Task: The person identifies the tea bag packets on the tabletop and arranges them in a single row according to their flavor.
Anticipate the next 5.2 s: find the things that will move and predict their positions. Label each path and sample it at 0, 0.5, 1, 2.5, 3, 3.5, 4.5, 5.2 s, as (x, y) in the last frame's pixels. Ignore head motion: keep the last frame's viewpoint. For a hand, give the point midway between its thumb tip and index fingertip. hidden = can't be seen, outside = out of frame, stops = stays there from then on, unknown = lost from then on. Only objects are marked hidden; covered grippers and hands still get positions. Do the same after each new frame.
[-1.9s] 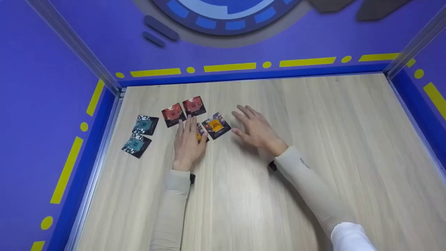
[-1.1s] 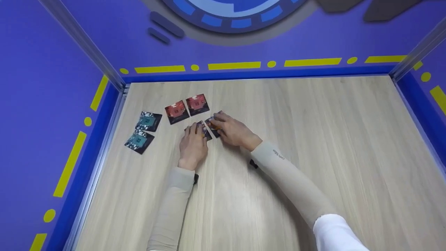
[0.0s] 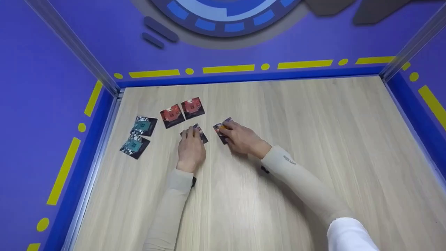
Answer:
orange tea bag packet: (226, 130) (243, 133) (256, 135) (308, 136) (320, 136) stops
orange tea bag packet: (194, 136) (194, 135) (194, 136) (195, 136) (194, 136) (195, 136) (217, 136) (253, 134)
left hand: (202, 137) (202, 137) (202, 137) (202, 137) (202, 137) (202, 137) (225, 137) (262, 137)
right hand: (225, 136) (243, 139) (257, 141) (306, 140) (317, 141) (319, 141) stops

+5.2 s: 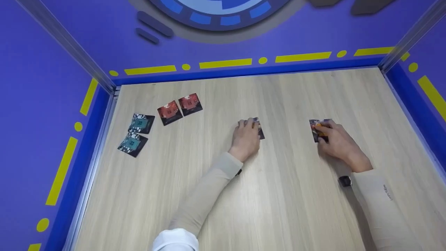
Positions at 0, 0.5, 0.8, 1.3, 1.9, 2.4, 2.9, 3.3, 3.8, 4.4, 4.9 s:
orange tea bag packet: (252, 129) (273, 131) (283, 132) (296, 132) (300, 131) stops
left hand: (261, 132) (283, 133) (292, 134) (304, 135) (309, 135) (310, 134) (274, 114) (234, 102) (209, 100) (200, 104) (200, 105)

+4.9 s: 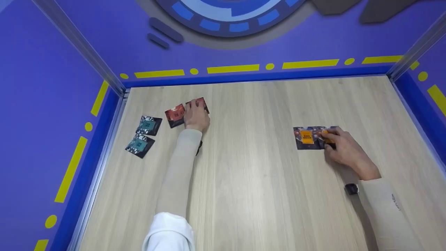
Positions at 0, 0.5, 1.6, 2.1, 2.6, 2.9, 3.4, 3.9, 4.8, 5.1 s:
red tea bag packet: (197, 108) (200, 109) (207, 114) (215, 116) (223, 118) (230, 119) (243, 124) (256, 128) (278, 137) (281, 137)
left hand: (207, 109) (209, 110) (217, 115) (224, 118) (233, 121) (239, 123) (253, 127) (266, 132) (287, 140) (291, 141)

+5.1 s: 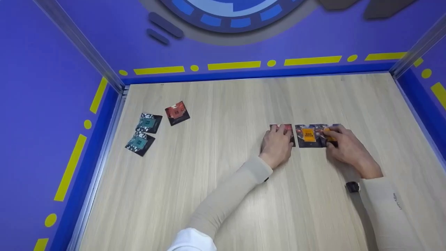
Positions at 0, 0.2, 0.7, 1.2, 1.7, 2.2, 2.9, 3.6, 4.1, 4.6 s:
left hand: (293, 139) (294, 139) (296, 140) (297, 139) (287, 134) (249, 124) (200, 111) (185, 112) (188, 113) (192, 116)

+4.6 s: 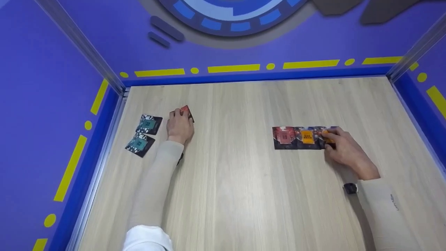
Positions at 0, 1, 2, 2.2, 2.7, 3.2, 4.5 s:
red tea bag packet: (182, 116) (203, 121) (226, 127) (232, 128) (243, 132) (253, 135) (262, 138)
left hand: (192, 118) (214, 121) (237, 128) (242, 130) (255, 134) (263, 137) (271, 138)

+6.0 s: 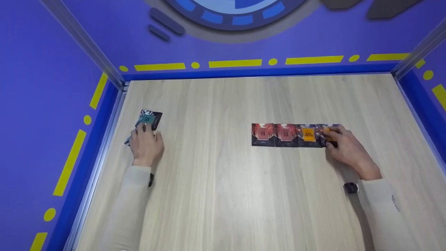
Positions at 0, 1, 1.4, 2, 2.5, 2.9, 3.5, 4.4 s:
teal tea bag packet: (139, 141) (140, 142) (142, 143) (152, 142) (164, 139) (177, 136) (198, 134) (222, 132)
left hand: (158, 130) (149, 137) (151, 139) (162, 140) (173, 139) (186, 137) (209, 135) (234, 134)

